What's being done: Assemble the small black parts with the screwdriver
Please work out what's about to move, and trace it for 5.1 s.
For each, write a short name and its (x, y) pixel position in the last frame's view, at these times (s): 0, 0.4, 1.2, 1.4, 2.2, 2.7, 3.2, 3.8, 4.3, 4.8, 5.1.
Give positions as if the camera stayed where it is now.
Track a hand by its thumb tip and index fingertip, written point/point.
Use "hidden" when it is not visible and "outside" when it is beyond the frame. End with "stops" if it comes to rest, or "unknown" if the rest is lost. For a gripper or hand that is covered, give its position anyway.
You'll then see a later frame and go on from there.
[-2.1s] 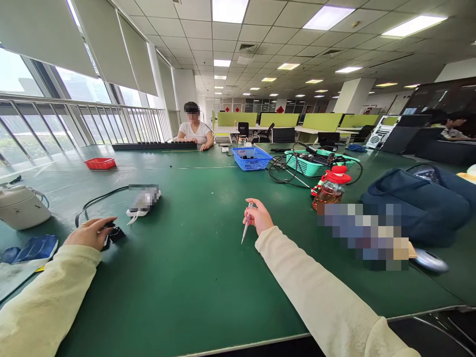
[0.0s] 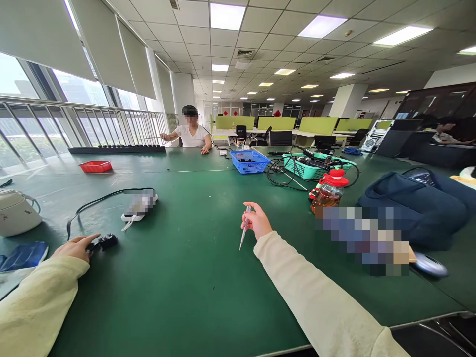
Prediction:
slim silver screwdriver: (245, 228) (245, 228) (245, 226) (245, 227) (245, 228) (245, 228) (247, 225) (249, 222) (246, 219) stops
black plastic switch body: (106, 242) (108, 240) (109, 236) (110, 236) (108, 236) (141, 261) (217, 319) (229, 246) stops
left hand: (89, 246)/(98, 233) (99, 236)/(112, 217) (102, 238)/(114, 220) (104, 237)/(113, 218) (105, 231)/(111, 216) unknown
right hand: (245, 213)/(245, 205) (245, 214)/(245, 206) (246, 214)/(245, 205) (245, 214)/(244, 205) (245, 213)/(245, 205) (245, 213)/(245, 205) (244, 211)/(247, 204) (250, 205)/(255, 202) (250, 200)/(252, 199) (239, 209)/(243, 199) (239, 210)/(241, 200)

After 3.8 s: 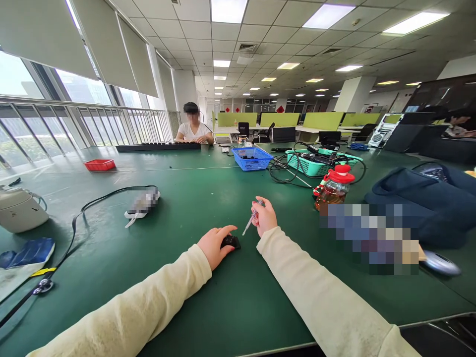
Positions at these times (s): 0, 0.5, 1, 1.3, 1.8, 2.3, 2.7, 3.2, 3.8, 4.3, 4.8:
slim silver screwdriver: (251, 219) (248, 216) (244, 215) (245, 216) (244, 216) (238, 214) (236, 214) (242, 213) (241, 214) (242, 218) (241, 221)
right hand: (251, 201)/(258, 198) (252, 196)/(254, 196) (241, 206)/(244, 195) (240, 207)/(243, 196) (241, 206)/(242, 196) (235, 210)/(234, 194) (236, 207)/(235, 195) (243, 201)/(246, 193) (242, 201)/(245, 193) (242, 204)/(249, 202) (243, 204)/(246, 205)

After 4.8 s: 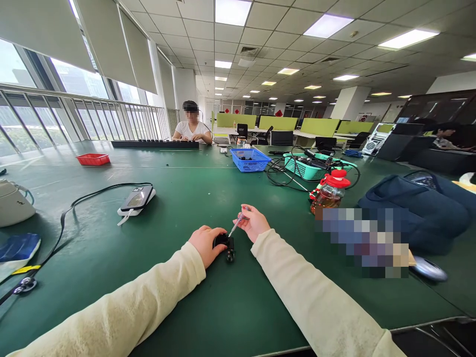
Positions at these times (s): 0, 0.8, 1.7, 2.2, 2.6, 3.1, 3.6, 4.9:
slim silver screwdriver: (237, 222) (228, 220) (235, 218) (232, 219) (237, 218) (231, 220) (230, 218) (256, 209)
left hand: (223, 245)/(226, 235) (221, 245)/(223, 231) (221, 244)/(224, 231) (221, 244)/(224, 230) (221, 243)/(226, 231) (222, 243)/(225, 230) (218, 239)/(227, 229) (261, 279)/(246, 234)
right hand: (240, 205)/(243, 206) (225, 219)/(223, 209) (236, 211)/(234, 200) (223, 217)/(228, 207) (235, 213)/(235, 202) (232, 218)/(227, 208) (226, 218)/(227, 207) (261, 198)/(265, 193)

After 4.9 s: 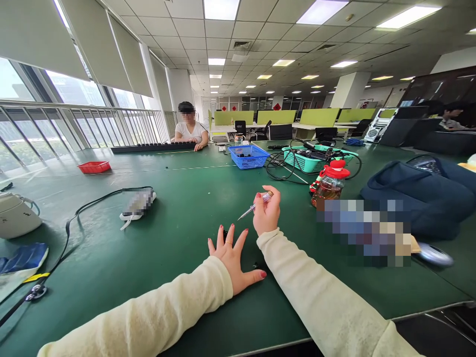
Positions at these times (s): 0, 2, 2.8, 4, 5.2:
small black insert with metal contacts: (260, 266) (97, 229) hidden hidden hidden
left hand: (263, 275)/(246, 231) (99, 230)/(101, 224) (105, 229)/(101, 230) (110, 230)/(103, 229) (112, 246)/(93, 235)

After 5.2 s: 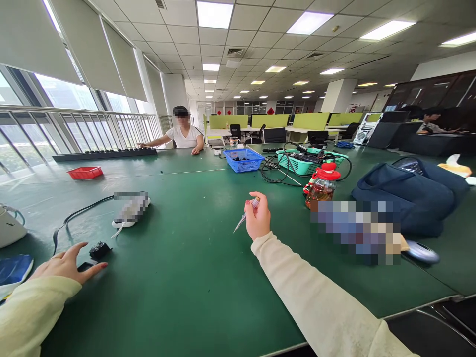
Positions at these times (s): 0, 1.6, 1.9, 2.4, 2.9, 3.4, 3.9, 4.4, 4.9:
slim silver screwdriver: (245, 215) (245, 215) (245, 216) (243, 216) (241, 207) (239, 214) (231, 217) (232, 215) (231, 211)
black plastic switch body: (100, 251) (102, 244) (103, 245) (133, 257) (214, 240) stops
left hand: (103, 253)/(83, 242) (107, 239)/(101, 237) (112, 240)/(101, 237) (122, 273)/(142, 246) (216, 239)/(219, 234) (217, 246)/(220, 228) (218, 247)/(220, 229) (218, 246)/(220, 232) (218, 246)/(222, 229)
right hand: (247, 202)/(249, 196) (246, 202)/(249, 195) (246, 202)/(248, 196) (243, 201)/(247, 195) (243, 201)/(253, 196) (239, 201)/(248, 197) (231, 211)/(234, 201) (231, 211)/(235, 195) (234, 202)/(236, 190)

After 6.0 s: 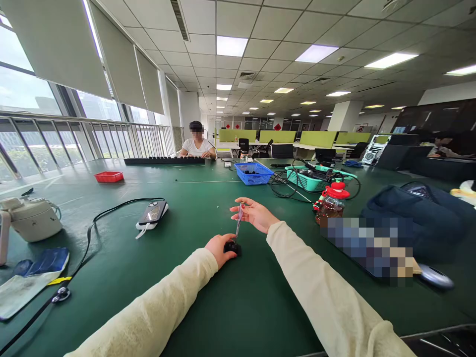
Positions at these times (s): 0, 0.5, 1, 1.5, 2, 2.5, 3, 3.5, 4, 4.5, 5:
slim silver screwdriver: (239, 219) (248, 225) (245, 225) (247, 225) (242, 226) (244, 223) stops
right hand: (241, 206)/(236, 202) (251, 212)/(253, 206) (247, 217)/(247, 203) (248, 217)/(250, 203) (242, 223)/(239, 210) (246, 217)/(246, 205) (247, 218)/(247, 205) (249, 215)/(252, 205) (246, 219)/(247, 208) (249, 216)/(254, 208) (247, 222)/(248, 210)

